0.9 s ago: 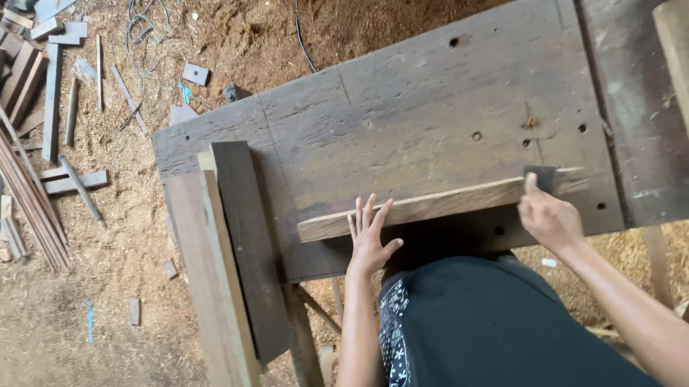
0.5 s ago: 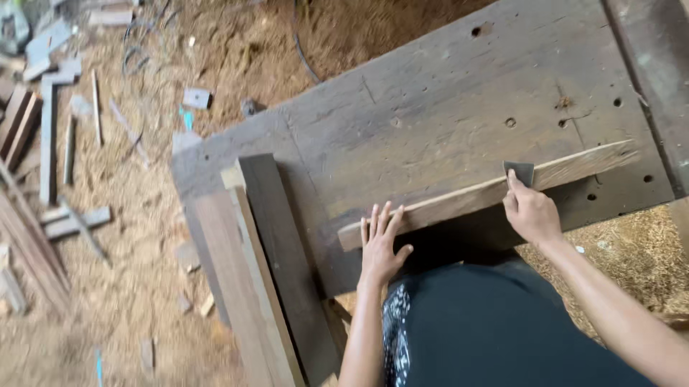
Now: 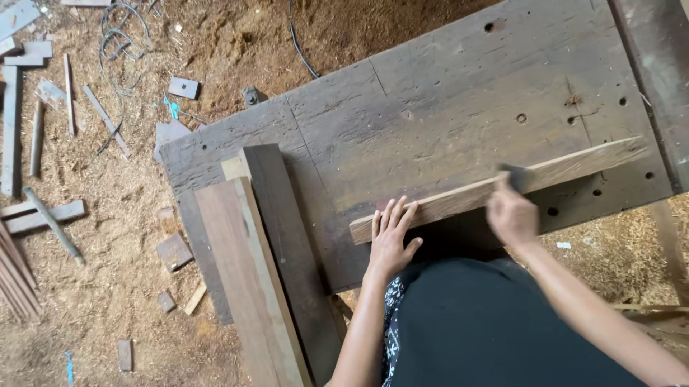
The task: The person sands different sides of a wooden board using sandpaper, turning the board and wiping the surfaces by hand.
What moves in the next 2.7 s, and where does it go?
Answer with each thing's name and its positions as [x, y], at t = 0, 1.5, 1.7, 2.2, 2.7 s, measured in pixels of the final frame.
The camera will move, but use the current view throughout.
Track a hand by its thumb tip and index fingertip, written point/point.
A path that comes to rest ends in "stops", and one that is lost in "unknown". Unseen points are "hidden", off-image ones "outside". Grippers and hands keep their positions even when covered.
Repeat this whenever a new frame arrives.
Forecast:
dark sandpaper piece: [515, 177] [398, 209] [418, 204] [419, 203] [369, 213]
left hand: [420, 243]/[413, 204] [383, 239]/[367, 216] [382, 237]/[364, 215] [373, 241]/[361, 215] [375, 239]/[356, 214]
right hand: [487, 198]/[491, 173] [394, 237]/[379, 199] [401, 231]/[403, 183] [411, 222]/[418, 170] [382, 236]/[374, 223]

